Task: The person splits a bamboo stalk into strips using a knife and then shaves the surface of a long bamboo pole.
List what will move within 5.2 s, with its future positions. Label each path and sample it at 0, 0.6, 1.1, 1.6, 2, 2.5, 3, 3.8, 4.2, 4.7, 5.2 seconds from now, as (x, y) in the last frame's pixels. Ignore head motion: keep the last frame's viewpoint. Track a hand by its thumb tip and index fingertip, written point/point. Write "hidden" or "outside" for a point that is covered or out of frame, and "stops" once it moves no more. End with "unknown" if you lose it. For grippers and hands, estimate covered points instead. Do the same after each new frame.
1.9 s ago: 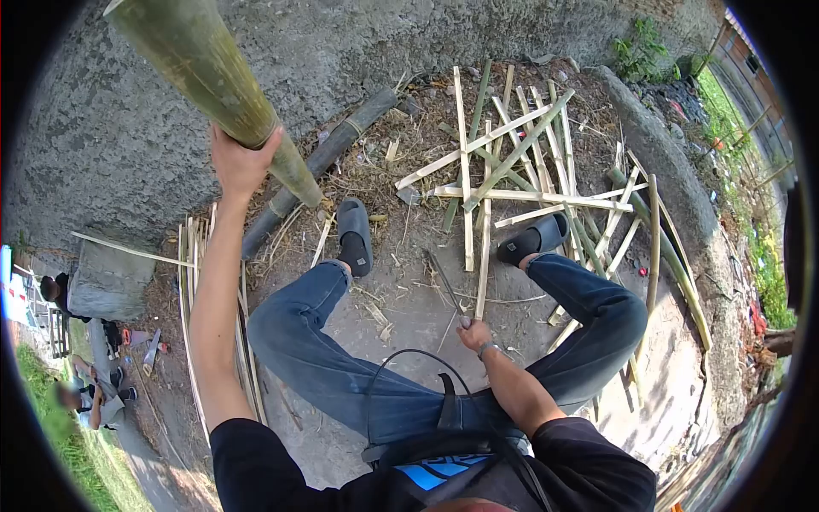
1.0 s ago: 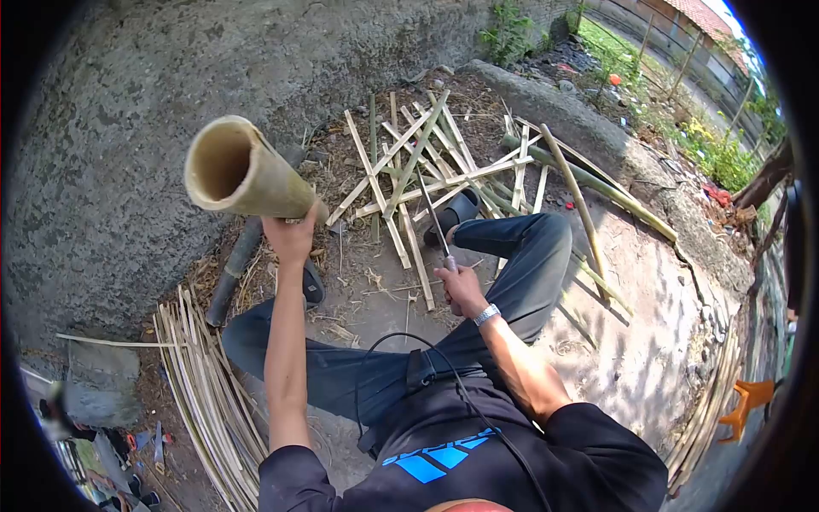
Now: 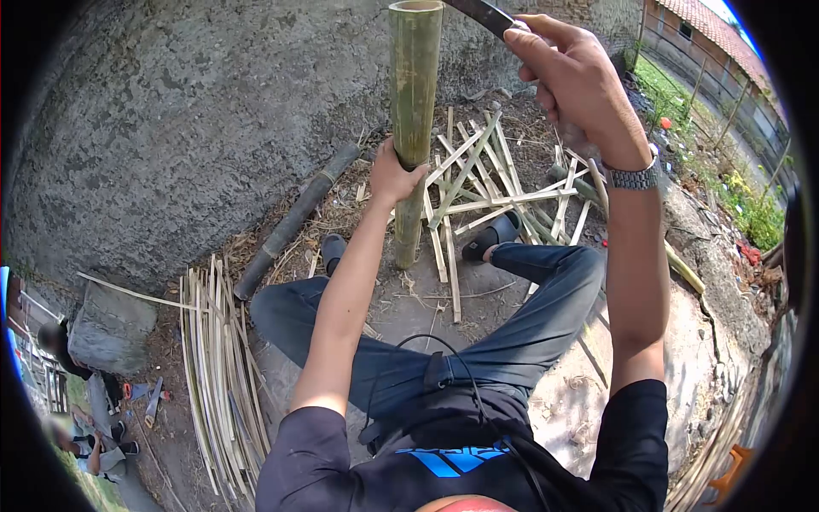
thick green bamboo tube: (412, 134) (403, 141) (406, 136) (424, 147) (424, 147) (369, 112) (373, 118) (354, 155) stops
machete with brown handle: (493, 19) (460, 21) (454, 5) (400, 37) (363, 1) (303, 9) (287, 23) hidden hidden (308, 51) (344, 33)
tan bamboo pole: (599, 186) (599, 186) (599, 186) (599, 186) (599, 186) (599, 186) (599, 186) (599, 186) (612, 243) (606, 185) (499, 8)
left hand: (427, 165)/(400, 133) (419, 165)/(390, 133) (422, 160)/(387, 124) outside/(412, 2) (358, 39)/(355, 25) (277, 54)/(284, 22) (258, 65)/(259, 63) (251, 58)/(239, 46) (201, 62)/(191, 53) (243, 56)/(235, 65) (272, 55)/(263, 66)
right hand: (510, 29)/(510, 23) (490, 17)/(498, 48) (483, 5)/(506, 50) (387, 13)/(388, 11) outside (340, 66)/(376, 39) (340, 71)/(380, 37) (592, 236)/(607, 234) (619, 287)/(626, 280) (604, 243)/(616, 245) (591, 39)/(580, 43)

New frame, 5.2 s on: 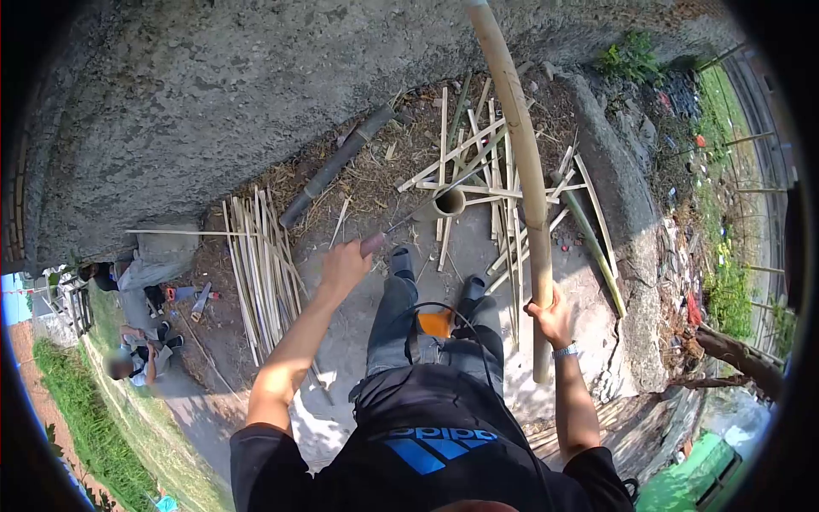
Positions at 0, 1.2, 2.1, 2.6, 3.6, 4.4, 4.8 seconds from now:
thick green bamboo tube: (443, 205) (430, 197) (424, 195) stops
machete with brown handle: (409, 218) (404, 228) (392, 219) (398, 218) (416, 220) (404, 218) (406, 223)
tan bamboo pole: (531, 192) (479, 194) (580, 158) (478, 194) (495, 204) (489, 207) (504, 202)
left hand: (367, 252)/(359, 246) (380, 265)/(368, 265) (370, 258)/(359, 258) (375, 260)/(364, 259) (397, 265)/(384, 266) (386, 263)/(376, 264) (387, 274)/(375, 275)
right hand: (527, 303)/(536, 281) (445, 197)/(453, 199) (565, 233)/(581, 214) (536, 304)/(547, 290) (538, 312)/(549, 293) (535, 307)/(545, 294) (486, 239)/(499, 223)

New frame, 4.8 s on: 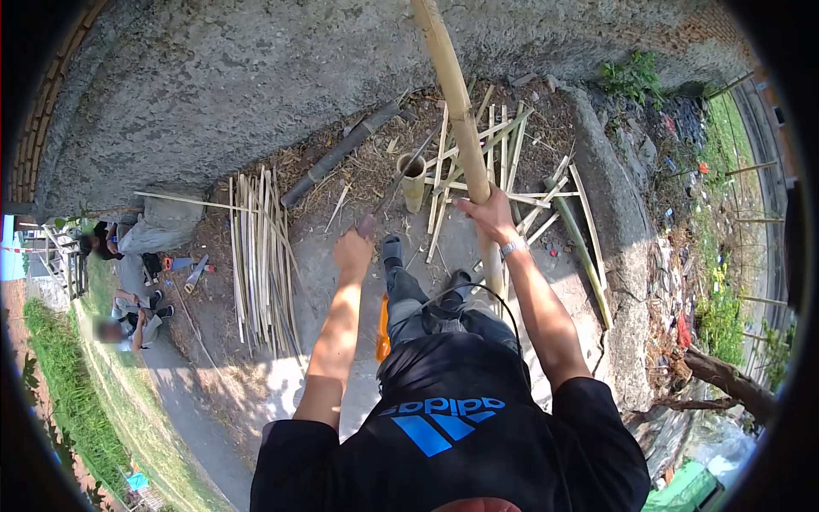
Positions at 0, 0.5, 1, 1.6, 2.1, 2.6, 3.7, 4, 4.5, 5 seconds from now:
thick green bamboo tube: (412, 179) (411, 184) (403, 184) (402, 175) (413, 181) (418, 181) (406, 173) (416, 173) (420, 161) (439, 183)
machete with brown handle: (390, 191) (385, 211) (382, 216) (383, 188) (392, 179) (397, 190) (388, 192) (399, 184) (398, 171) (407, 196)
tan bamboo pole: (473, 166) (443, 131) (435, 148) (479, 126) (649, 178) (487, 183) (680, 108) (485, 178) (592, 155) (648, 147)
left hand: (369, 235)/(358, 235) (364, 242)/(354, 242) (373, 239)/(365, 245) (369, 225)/(358, 226) (372, 217)/(361, 220) (373, 217)/(361, 216) (372, 217)/(360, 217) (376, 203)/(363, 207) (374, 200)/(362, 199) (375, 214)/(365, 206)
right hand: (456, 200)/(472, 191) (410, 155)/(427, 164) (405, 163)/(420, 171) (522, 243)/(533, 233) (603, 173)/(617, 167) (504, 246)/(510, 234) (676, 71)/(687, 62) (497, 265)/(502, 260) (534, 146)/(551, 140) (628, 139)/(630, 123)

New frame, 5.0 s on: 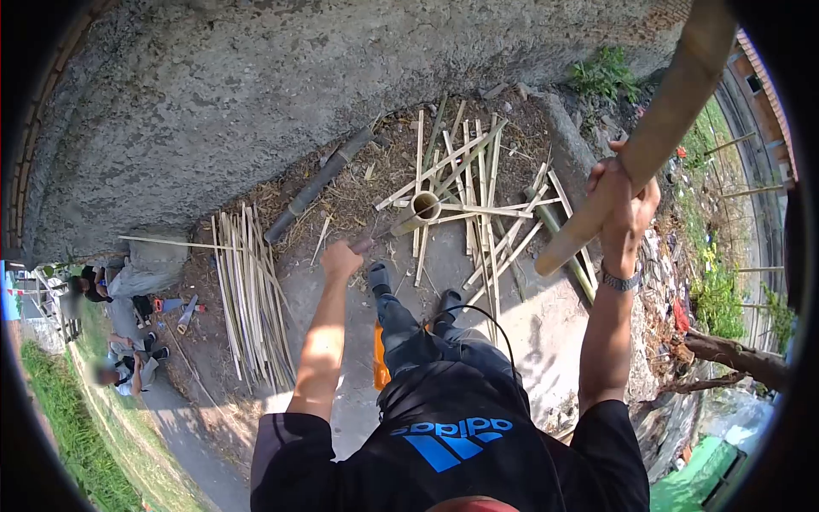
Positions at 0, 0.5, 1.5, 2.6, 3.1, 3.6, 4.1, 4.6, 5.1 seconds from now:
thick green bamboo tube: (418, 212) (396, 201) (401, 192) (413, 197) (394, 197) (406, 189) (401, 197) (408, 183) (391, 184)
machete with brown handle: (388, 229) (369, 219) (380, 212) (390, 216) (366, 218) (381, 203) (377, 212) (383, 197) (375, 169)
tan bamboo pole: (630, 169) (468, 224) (607, 112) (651, 188) (569, 299) (585, 220) (682, 181) (468, 226) (438, 193)
left hand: (358, 250)/(347, 243) (341, 243)/(333, 238) (358, 229)/(348, 226) (372, 235)/(365, 233) (348, 247)/(342, 244) (364, 222)/(352, 219) (357, 235)/(348, 233) (361, 214)/(351, 213) (368, 188)/(356, 190)
right hand: (609, 163)/(610, 144) (492, 300)/(499, 290) (556, 166)/(567, 139) (710, 220)/(713, 197) (550, 350)/(557, 353) (574, 290)/(565, 264) (639, 198)/(654, 172) (483, 278)/(489, 274) (451, 243)/(461, 236)

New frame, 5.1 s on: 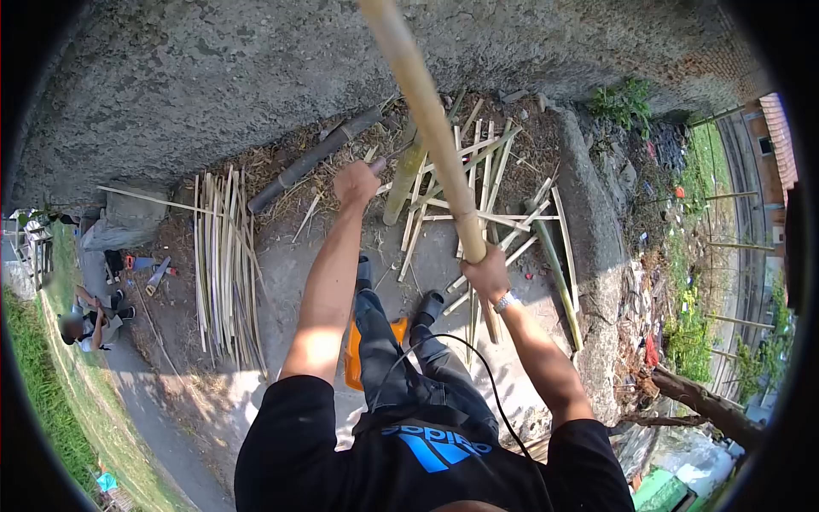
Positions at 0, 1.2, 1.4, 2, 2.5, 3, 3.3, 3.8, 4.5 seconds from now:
thick green bamboo tube: (404, 177) (398, 153) (417, 162) (405, 154) (394, 144) (383, 141) (397, 149) (392, 168) (420, 176)
machete with brown handle: (390, 157) (373, 169) (387, 181) (376, 173) (370, 160) (365, 155) (366, 177) (378, 172) (380, 205)
tan bamboo pole: (458, 198) (543, 173) (477, 203) (472, 206) (444, 212) (599, 145) (395, 192) (440, 182) (417, 216)
left hand: (378, 177)/(365, 177) (352, 194)/(342, 194) (363, 189)/(352, 188) (353, 189)/(342, 187) (350, 175)/(339, 172) (352, 182)/(342, 177) (361, 183)/(346, 184) (355, 194)/(347, 188) (363, 217)/(354, 211)
right hand: (464, 256)/(474, 250) (508, 198)/(514, 192) (479, 261)/(481, 257) (460, 252)/(463, 247) (447, 255)/(455, 253) (564, 134)/(571, 124) (433, 269)/(448, 259) (448, 244)/(455, 235) (440, 274)/(446, 263)

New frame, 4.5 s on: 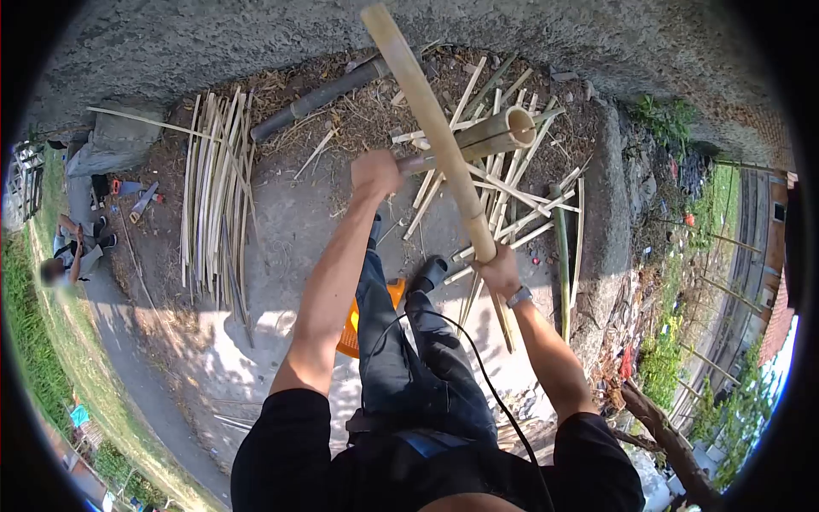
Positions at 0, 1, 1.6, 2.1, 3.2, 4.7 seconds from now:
thick green bamboo tube: (476, 141) (466, 116) (477, 127) (454, 117) (451, 115) (469, 111)
machete with brown handle: (420, 163) (443, 122) (435, 139) (416, 139) (410, 137) (445, 118)
tan bamboo pole: (461, 186) (740, 142) (685, 213) (590, 223) (695, 153) (506, 158)
left hand: (397, 173)/(386, 163) (416, 140)/(405, 134) (405, 155)/(392, 149) (395, 161)/(377, 153) (376, 156)/(364, 150) (423, 136)/(413, 131)

